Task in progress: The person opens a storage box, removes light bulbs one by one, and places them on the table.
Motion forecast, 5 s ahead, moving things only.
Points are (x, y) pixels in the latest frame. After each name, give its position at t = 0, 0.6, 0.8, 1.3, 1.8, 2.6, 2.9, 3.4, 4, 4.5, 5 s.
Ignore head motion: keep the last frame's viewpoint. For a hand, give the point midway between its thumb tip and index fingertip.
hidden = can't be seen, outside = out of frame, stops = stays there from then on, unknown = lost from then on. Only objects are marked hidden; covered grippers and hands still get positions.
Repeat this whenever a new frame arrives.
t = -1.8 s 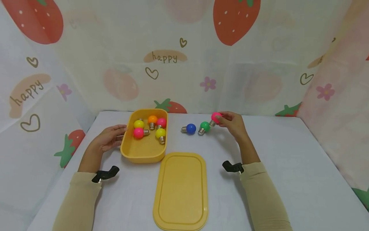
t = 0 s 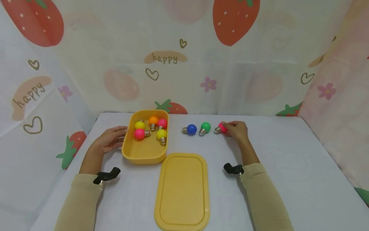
right hand: (220, 124) (220, 123) (220, 123) (222, 122) (230, 114) (203, 117) (187, 123) (166, 127) (152, 131) (156, 134) (157, 135)

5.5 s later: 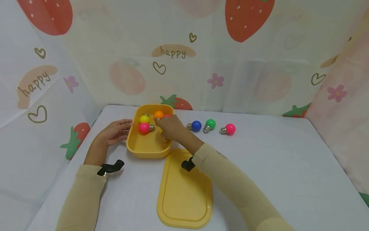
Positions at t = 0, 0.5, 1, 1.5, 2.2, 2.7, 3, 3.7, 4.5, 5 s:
yellow light bulb: (165, 137) (164, 127) (168, 124) (181, 122) (208, 122) (226, 118) (231, 118) (245, 123) (247, 128) (247, 128)
right hand: (161, 130) (160, 126) (164, 122) (176, 119) (203, 118) (219, 115) (225, 115) (240, 118) (242, 124) (242, 124)

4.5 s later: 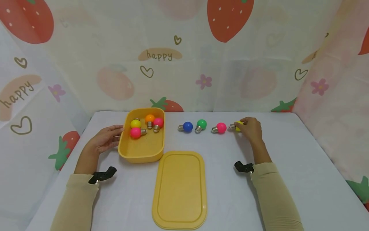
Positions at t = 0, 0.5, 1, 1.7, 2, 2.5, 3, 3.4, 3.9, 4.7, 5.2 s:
right hand: (232, 122) (232, 122) (232, 122) (240, 116) (239, 115) (231, 113) (217, 116) (204, 121) (179, 127) (147, 128) (137, 131)

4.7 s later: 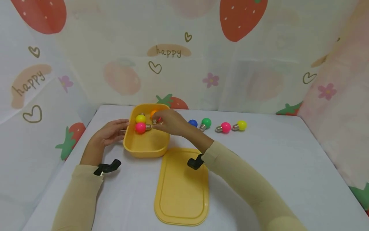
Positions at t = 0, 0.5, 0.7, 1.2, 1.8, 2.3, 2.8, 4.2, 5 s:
pink light bulb: (142, 128) (142, 128) (140, 128) (139, 129) (136, 136) (142, 126) (158, 121) (188, 129) (190, 133)
right hand: (153, 124) (143, 126) (142, 127) (141, 131) (138, 136) (143, 128) (157, 121) (187, 129) (189, 133)

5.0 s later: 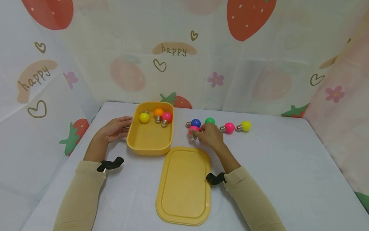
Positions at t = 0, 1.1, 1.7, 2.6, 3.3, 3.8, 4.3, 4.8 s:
right hand: (193, 132) (195, 133) (194, 127) (154, 114) (144, 111) (143, 110) (142, 115) (142, 118)

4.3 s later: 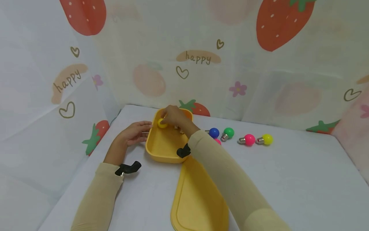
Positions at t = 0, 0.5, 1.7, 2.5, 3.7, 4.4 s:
yellow light bulb: (163, 123) (162, 125) (174, 115) (201, 126) (231, 141) (232, 145)
right hand: (161, 119) (160, 122) (171, 116) (197, 125) (225, 138) (226, 142)

